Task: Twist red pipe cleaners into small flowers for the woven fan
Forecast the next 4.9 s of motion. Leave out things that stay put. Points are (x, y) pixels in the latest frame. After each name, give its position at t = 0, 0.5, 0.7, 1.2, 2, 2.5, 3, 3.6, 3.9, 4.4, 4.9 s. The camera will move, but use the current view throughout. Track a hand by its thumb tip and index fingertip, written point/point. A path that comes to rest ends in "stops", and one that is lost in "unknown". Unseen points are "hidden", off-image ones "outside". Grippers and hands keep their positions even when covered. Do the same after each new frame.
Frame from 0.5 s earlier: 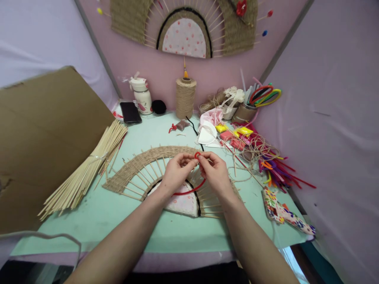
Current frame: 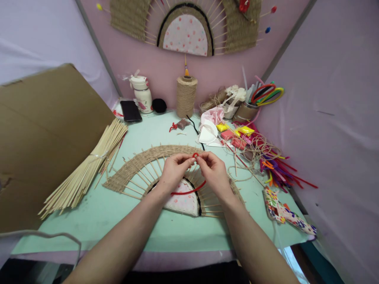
red pipe cleaner: (201, 185) (202, 185) (203, 181) (204, 188) (198, 190) (200, 184) (196, 181) (200, 179) (203, 180) (197, 179) (198, 178)
left hand: (196, 159)/(195, 159) (198, 158)/(197, 160) (197, 157)/(196, 159) (203, 167)/(199, 170) (203, 172)/(198, 174) (200, 168)/(198, 169) (197, 165)/(199, 167) (201, 161)/(198, 164) (205, 168)/(203, 166) (196, 157)/(194, 160) (196, 157)/(194, 161)
right hand: (198, 157)/(197, 159) (198, 157)/(197, 159) (198, 157)/(196, 156) (203, 163)/(196, 159) (203, 168)/(199, 169) (203, 165)/(201, 167) (202, 162)/(201, 165) (202, 157)/(201, 159) (203, 159)/(203, 164) (196, 164)/(196, 164) (200, 160)/(198, 162)

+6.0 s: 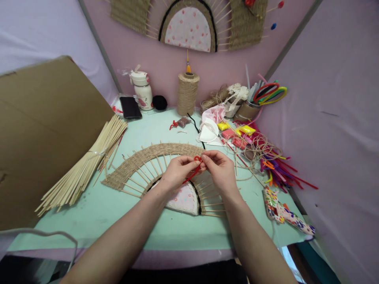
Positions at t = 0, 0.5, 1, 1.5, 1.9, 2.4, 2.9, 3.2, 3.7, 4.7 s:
red pipe cleaner: (196, 170) (197, 167) (197, 167) (196, 168) (196, 167) (198, 162) (199, 162) (200, 163) (203, 167) (200, 168)
right hand: (202, 155)/(203, 154) (202, 158)/(200, 152) (204, 159)/(197, 157) (203, 160)/(197, 160) (203, 161)/(199, 162) (204, 161)/(202, 162) (203, 161)/(204, 164) (202, 160)/(205, 165) (205, 163)/(208, 165) (207, 156)/(202, 153)

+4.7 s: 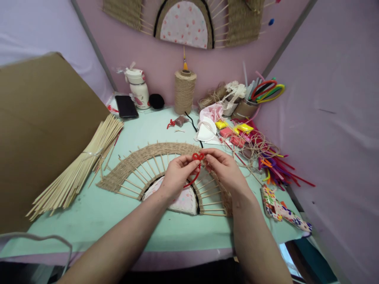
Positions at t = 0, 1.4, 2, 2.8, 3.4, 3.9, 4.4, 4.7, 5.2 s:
red pipe cleaner: (198, 167) (198, 168) (201, 171) (194, 166) (194, 159) (192, 159) (195, 160) (196, 160) (197, 165)
left hand: (202, 160)/(200, 161) (202, 163)/(200, 163) (205, 168)/(201, 168) (195, 156)/(193, 156) (193, 155)/(193, 158) (194, 157)/(192, 160) (197, 157)/(195, 159) (195, 157)/(195, 157) (198, 160)/(197, 161)
right hand: (205, 156)/(200, 152) (201, 160)/(202, 160) (203, 160)/(206, 166) (200, 155)/(196, 158) (197, 161)/(196, 162) (199, 160)/(198, 162) (201, 159)/(197, 160) (201, 158)/(197, 158) (201, 157)/(199, 157)

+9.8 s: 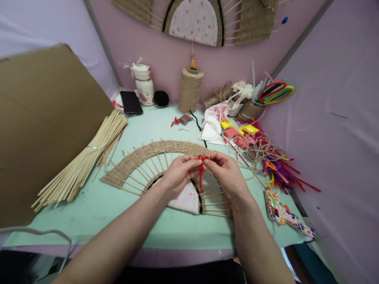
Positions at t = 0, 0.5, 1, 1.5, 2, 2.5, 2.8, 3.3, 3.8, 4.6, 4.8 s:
red pipe cleaner: (202, 165) (204, 182) (202, 165) (202, 166) (202, 168) (199, 163) (199, 161) (200, 161) (200, 165) (198, 160) (197, 163)
left hand: (203, 162)/(198, 163) (209, 173)/(209, 172) (203, 161)/(204, 164) (201, 160)/(200, 161) (202, 158)/(199, 157) (200, 158)/(195, 151) (197, 158)/(194, 153) (199, 161)/(194, 156) (197, 161)/(198, 158) (203, 161)/(197, 157) (202, 161)/(197, 156)
right hand: (203, 160)/(204, 160) (209, 169)/(208, 169) (204, 158)/(205, 158) (201, 158)/(201, 158) (201, 159)/(201, 161) (199, 168)/(198, 170) (202, 163)/(202, 166) (204, 158)/(205, 160) (202, 165)/(203, 166) (202, 156)/(204, 159) (202, 157)/(203, 158)

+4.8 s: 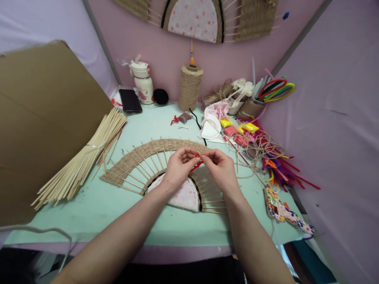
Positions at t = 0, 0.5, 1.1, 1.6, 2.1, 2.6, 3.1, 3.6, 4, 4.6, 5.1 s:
red pipe cleaner: (197, 161) (199, 163) (203, 162) (202, 166) (201, 165) (201, 159) (204, 165) (201, 170) (199, 171) (199, 165) (200, 168)
left hand: (202, 159)/(197, 154) (204, 162)/(197, 155) (204, 165)/(199, 157) (206, 167)/(200, 161) (206, 165)/(202, 162) (202, 162)/(198, 158) (208, 166)/(204, 161) (204, 163)/(201, 161) (203, 167)/(201, 161) (204, 160)/(194, 155) (204, 163)/(197, 156)
right hand: (202, 155)/(203, 156) (204, 154)/(205, 154) (204, 161)/(204, 161) (204, 166)/(204, 164) (206, 160)/(205, 161) (204, 159)/(205, 163) (208, 164)/(208, 163) (205, 165)/(206, 167) (204, 166)/(205, 168) (205, 159)/(204, 160) (202, 159)/(203, 162)

